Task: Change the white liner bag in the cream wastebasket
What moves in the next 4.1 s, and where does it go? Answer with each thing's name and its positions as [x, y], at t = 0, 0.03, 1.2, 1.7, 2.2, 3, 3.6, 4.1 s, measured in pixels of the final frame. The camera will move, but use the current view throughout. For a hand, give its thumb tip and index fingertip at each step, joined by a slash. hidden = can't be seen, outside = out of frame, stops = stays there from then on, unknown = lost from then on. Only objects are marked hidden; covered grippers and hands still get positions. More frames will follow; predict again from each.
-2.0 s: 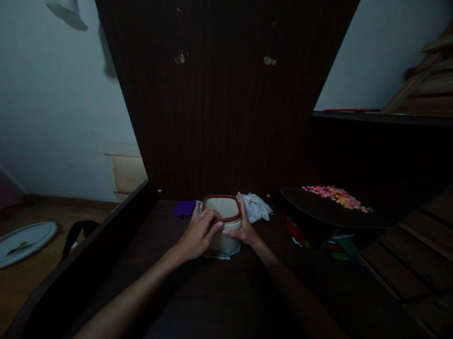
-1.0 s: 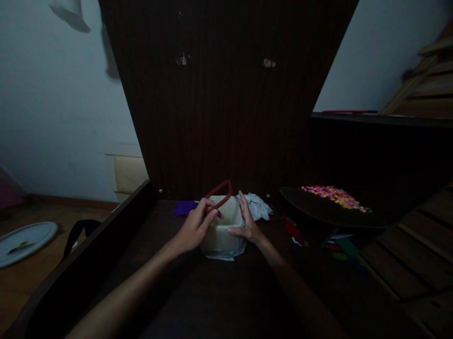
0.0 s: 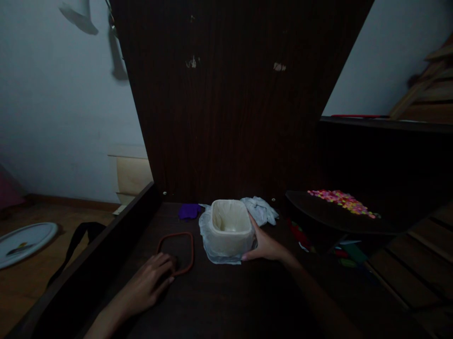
empty white liner bag: [228, 232] [228, 232] [232, 226] [232, 222] [219, 209] [209, 189] [190, 188] [157, 190]
left hand: [170, 278]/[175, 274] [170, 279]/[174, 276] [213, 251]/[206, 210] [211, 234]/[217, 233] [202, 198]/[208, 200] [208, 191]/[209, 191] [211, 220]/[208, 212] [163, 195]/[164, 189]
right hand: [243, 261]/[243, 212] [243, 261]/[242, 215] [251, 235]/[257, 205] [252, 227]/[251, 195] [223, 216]/[223, 177] [216, 190]/[213, 181] [198, 187]/[190, 192] [205, 205]/[197, 204]

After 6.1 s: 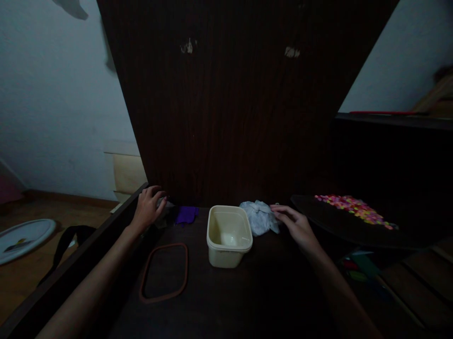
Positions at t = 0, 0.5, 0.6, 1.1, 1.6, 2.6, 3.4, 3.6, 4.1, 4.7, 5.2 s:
empty white liner bag: [163, 211] [153, 218] stops
white liner bag with paper scraps: [260, 218] [257, 219] [256, 219] [259, 204] [242, 219] [236, 234] [232, 233] [231, 233] [229, 236] [229, 231] [228, 231]
left hand: [165, 198]/[166, 195] [199, 216]/[203, 212] [206, 219]/[211, 214] [223, 229]/[225, 212] [223, 237]/[223, 202] [232, 213]/[232, 203] [226, 200]/[232, 201] [226, 200]/[232, 198] [229, 204]/[232, 207] [228, 200]/[226, 206] [228, 203]/[226, 208]
right hand: [275, 212]/[270, 212] [254, 210]/[251, 202] [250, 211]/[249, 205] [265, 187]/[261, 184] [251, 178]/[246, 172] [236, 206]/[231, 202] [233, 210]/[232, 209] [232, 209]/[232, 208] [235, 209]/[235, 213] stops

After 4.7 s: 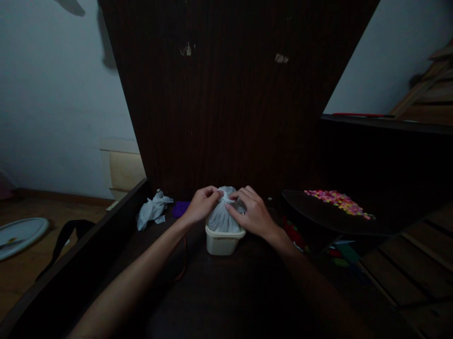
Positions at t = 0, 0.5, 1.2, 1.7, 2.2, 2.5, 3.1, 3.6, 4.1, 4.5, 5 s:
white liner bag with paper scraps: [224, 213] [224, 213] [224, 213] [224, 213] [226, 210] [226, 209] [226, 210] [224, 213] [223, 209] [231, 193] [233, 187]
left hand: [224, 192]/[222, 199] [224, 195]/[222, 200] [225, 196]/[223, 200] [223, 193]/[222, 197] [221, 194]/[220, 197] [226, 195]/[224, 199] [224, 193]/[223, 197] [222, 191]/[221, 195] [210, 183]/[209, 188] [217, 200]/[219, 193] [229, 188]/[224, 170]
right hand: [228, 204]/[230, 204] [228, 201]/[229, 207] [229, 200]/[228, 204] [229, 201]/[234, 204] [233, 204]/[237, 210] [229, 203]/[231, 207] [227, 204]/[229, 209] [226, 206]/[233, 211] [231, 209]/[236, 215] [251, 172]/[256, 175] [243, 155]/[242, 160]

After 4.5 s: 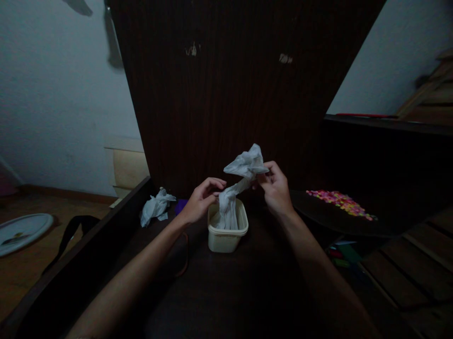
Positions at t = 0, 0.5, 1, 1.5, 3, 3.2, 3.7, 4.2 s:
white liner bag with paper scraps: [234, 191] [236, 185] [223, 193] [228, 187] [225, 186] [226, 182] [230, 186] [233, 179]
left hand: [221, 198]/[222, 191] [232, 185]/[227, 168] [208, 188]/[208, 158] [226, 177]/[218, 161] [206, 138]/[204, 132] [214, 134]/[213, 126] [242, 164]/[244, 122] [226, 167]/[231, 157]
right hand: [254, 170]/[259, 173] [246, 154]/[245, 158] [255, 186]/[248, 182] [254, 159]/[252, 156] [228, 176]/[233, 167] [231, 177]/[229, 165] [232, 158]/[232, 161] [263, 128]/[258, 132]

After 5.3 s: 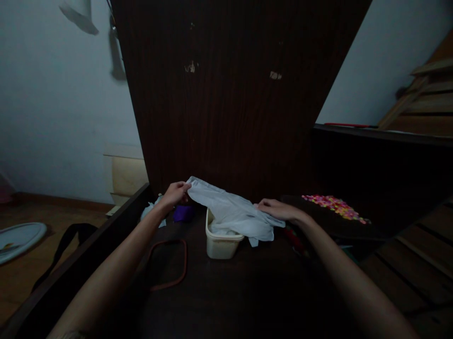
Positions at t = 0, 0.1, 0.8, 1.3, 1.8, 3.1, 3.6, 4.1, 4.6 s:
white liner bag with paper scraps: [233, 213] [232, 213] [228, 188] [221, 207] [214, 200] [221, 226] [222, 234] [222, 236] [222, 238]
left hand: [194, 186]/[190, 189] [195, 182]/[191, 185] [223, 190]/[231, 172] [204, 176]/[200, 178] [199, 166]/[190, 164] [199, 240]/[198, 207] [203, 241]/[209, 228] [208, 219]/[203, 227] [205, 225]/[197, 234]
right hand: [253, 206]/[259, 209] [253, 211]/[251, 208] [243, 187]/[240, 142] [260, 213]/[257, 215] [227, 204]/[222, 201] [252, 222]/[248, 207] [246, 233]/[240, 237] [243, 222]/[245, 232] [240, 236]/[246, 242]

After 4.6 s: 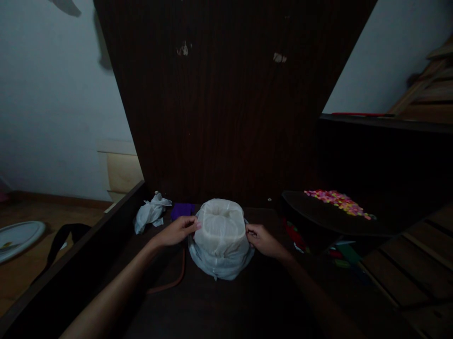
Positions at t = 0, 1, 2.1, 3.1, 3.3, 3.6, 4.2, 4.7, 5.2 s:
white liner bag with paper scraps: [221, 237] [224, 237] [223, 238] [220, 232] [221, 232] [221, 230] [223, 221] stops
left hand: [203, 224]/[195, 234] [218, 248]/[232, 241] [204, 254]/[203, 254] [200, 240]/[208, 237] [200, 235]/[207, 237] [199, 230]/[205, 236] [202, 215]/[201, 216] [205, 206]/[213, 206] [215, 213]/[210, 205]
right hand: [241, 235]/[247, 241] [234, 209]/[234, 211] [249, 216]/[243, 209] [240, 250]/[228, 229] [243, 265]/[232, 232] [243, 244]/[235, 241] [248, 218]/[242, 213] [243, 211]/[237, 204] [240, 212]/[240, 209]

